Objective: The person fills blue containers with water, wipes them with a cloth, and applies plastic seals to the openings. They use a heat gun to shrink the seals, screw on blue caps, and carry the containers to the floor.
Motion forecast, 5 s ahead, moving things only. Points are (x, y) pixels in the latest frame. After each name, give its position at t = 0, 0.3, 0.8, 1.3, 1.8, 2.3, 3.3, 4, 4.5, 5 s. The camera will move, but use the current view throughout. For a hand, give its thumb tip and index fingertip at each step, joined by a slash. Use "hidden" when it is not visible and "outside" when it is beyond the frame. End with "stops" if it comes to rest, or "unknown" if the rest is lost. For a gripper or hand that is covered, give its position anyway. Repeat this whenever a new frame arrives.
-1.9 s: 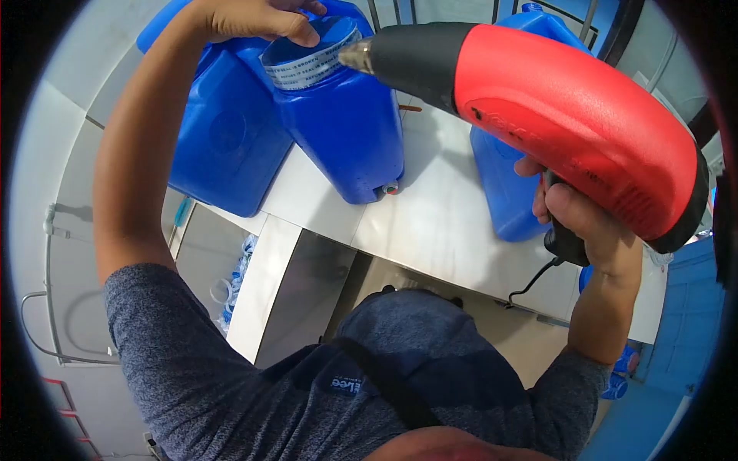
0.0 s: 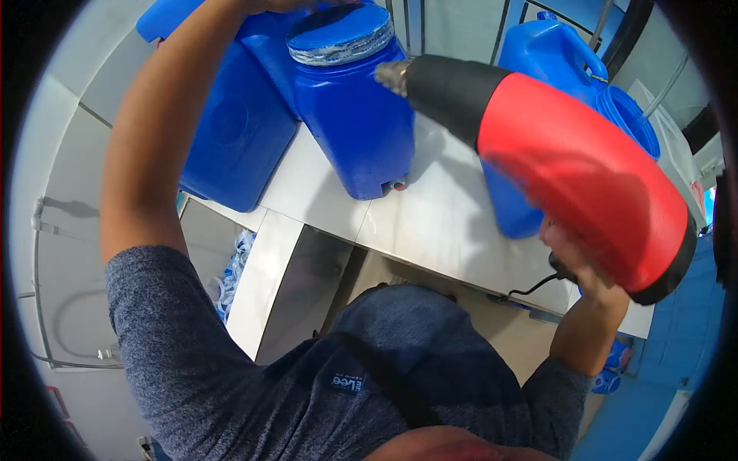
red and black heat gun: (559, 167) (569, 154) (602, 183) (594, 175) (580, 157) (548, 164) (672, 130) (686, 161) stops
dark blue container with sealed blue cap: (355, 106) (356, 107) (358, 107) (357, 107) (358, 108) (373, 94) (406, 87) (376, 88) (383, 87) (397, 126)
left hand: outside (310, 17)/(294, 32) (382, 29)/(384, 10) (381, 11)/(360, 4) outside/(406, 22) (353, 71)/outside (393, 58)/(368, 7) (355, 70)/(365, 3) (326, 5)/outside (378, 25)/(361, 28)
right hand: (557, 221)/(559, 183) (567, 210)/(561, 165) (579, 244)/(580, 202) (599, 245)/(596, 205) (580, 223)/(585, 183) (554, 207)/(553, 189) (674, 128)/(680, 110) (563, 106)/(563, 101) (589, 135)/(591, 131) (556, 291)/(553, 291)

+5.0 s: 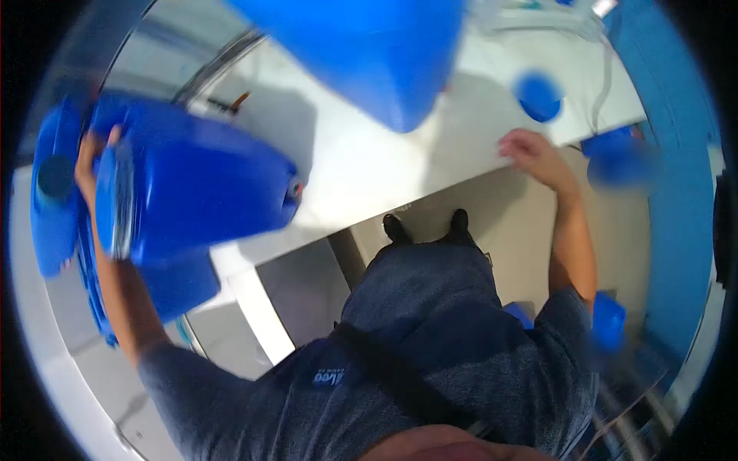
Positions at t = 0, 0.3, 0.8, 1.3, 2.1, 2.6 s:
dark blue container with sealed blue cap: (190, 184) (332, 259) (467, 281) (526, 247) (636, 204) (636, 204)
left hand: (117, 130)/(111, 149) (132, 198)/(130, 233) (463, 330)/(454, 309) (521, 255)/(516, 244) (567, 171)/(566, 179) (439, 74)/(451, 76)
right hand: (503, 149)/(502, 148) (451, 239)/(438, 228) (488, 246)/(473, 241) (585, 398)/(584, 398) (618, 226)/(617, 219) (602, 129)/(590, 114)

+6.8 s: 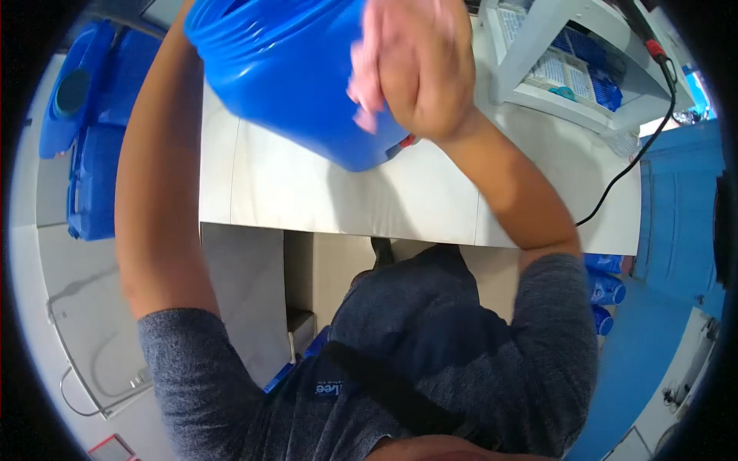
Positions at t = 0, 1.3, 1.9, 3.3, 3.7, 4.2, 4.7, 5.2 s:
pink cloth: hidden outside outside (208, 48) (188, 33) outside (225, 60) (264, 137)

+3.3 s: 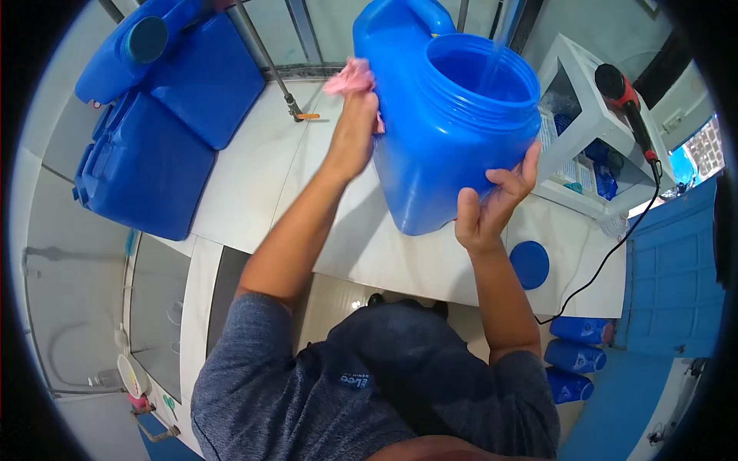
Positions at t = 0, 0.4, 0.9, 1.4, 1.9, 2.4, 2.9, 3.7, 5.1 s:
round blue lid: (528, 265) (528, 265) (528, 265) (528, 265) (528, 265) (528, 265) (530, 253) (587, 237) hidden
pink cloth: (354, 81) (371, 60) (358, 26) (369, 101) (379, 183) (507, 263) (594, 315) (602, 275) (603, 264)
left hand: (362, 84)/(378, 72) (375, 92)/(404, 57) (337, 53)/(363, 25) (385, 129)/(392, 128) (373, 146)/(387, 138) (494, 265)/(499, 262) (527, 280)/(544, 237) (603, 250)/(609, 246) (615, 234)/(611, 233)
right hand: (470, 184)/(498, 166) (465, 191)/(490, 173) (470, 188)/(492, 174) (462, 195)/(493, 178) (556, 240)/(556, 217) (564, 272)/(550, 257) (602, 287)/(586, 280) (604, 273)/(606, 261) (610, 239)/(615, 220)

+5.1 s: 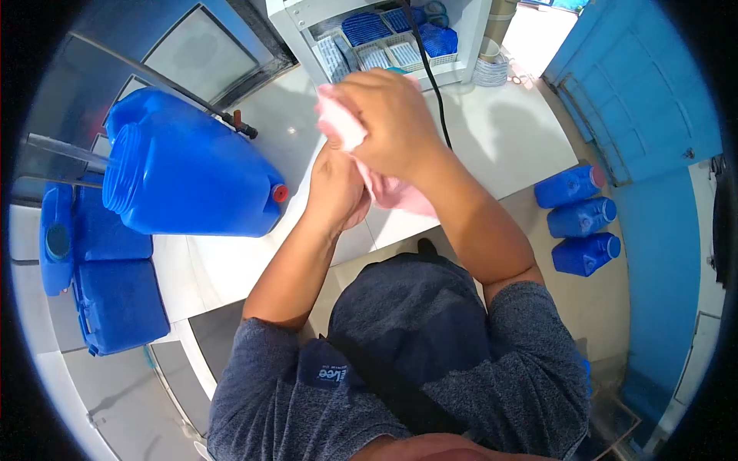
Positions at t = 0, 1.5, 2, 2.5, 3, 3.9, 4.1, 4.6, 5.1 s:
round blue lid: hidden (340, 178) (314, 118) (341, 199) (336, 190) stops
pink cloth: (367, 156) (326, 114) (339, 172) (389, 9) hidden hidden hidden hidden hidden
blue container with pink cap: (568, 187) (568, 187) (568, 187) (568, 187) (568, 187) (568, 187) (568, 187) (571, 185) (561, 164)
left hand: (325, 120)/(371, 106) (355, 191)/(343, 142) (315, 146)/(286, 119) (342, 211)/(336, 184) unknown
right hand: (343, 123)/(336, 97) (329, 107)/(314, 117) (364, 120)/(362, 94) outside unknown

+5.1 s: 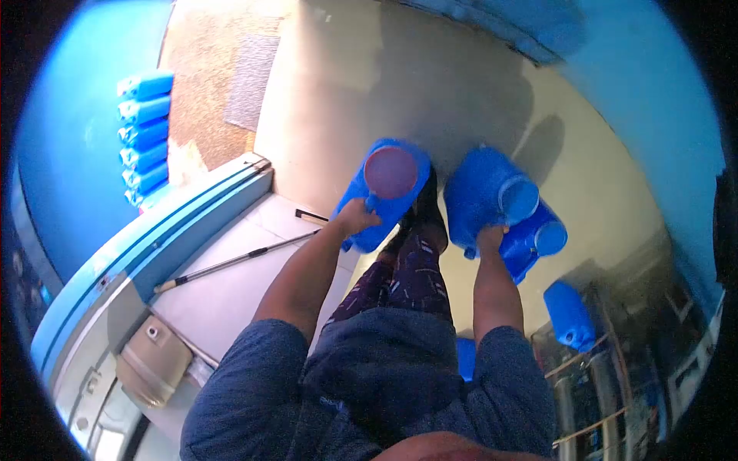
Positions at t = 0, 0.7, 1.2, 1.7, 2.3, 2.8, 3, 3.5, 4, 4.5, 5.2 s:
blue container with pink cap: (381, 194) (233, 211) (210, 180) (189, 161) (145, 203) (154, 209) (153, 202) (141, 192) (141, 192) hidden hidden
blue container with blue cap: (487, 198) (460, 103) (270, 8) (191, 36) (171, 103) (152, 138) (148, 158) (147, 170) (130, 173) hidden hidden
left hand: (379, 222)/(368, 217) (206, 230)/(202, 235) (189, 191)/(196, 193) (175, 168)/(181, 168) (139, 207)/(142, 208) (154, 211)/(155, 214) (154, 202)/(155, 204) (149, 201)/(150, 202) (159, 221)/(160, 222) (112, 127)/(112, 125) (201, 12)/(211, 3)
right hand: (481, 229)/(491, 222) (425, 119)/(440, 110) (225, 29)/(237, 19) (165, 48)/(169, 39) (158, 107)/(162, 100) (146, 146)/(150, 136) (145, 162)/(148, 152) (151, 170)/(154, 163) (137, 170)/(139, 164) (172, 107)/(178, 103) (217, 217)/(223, 220)

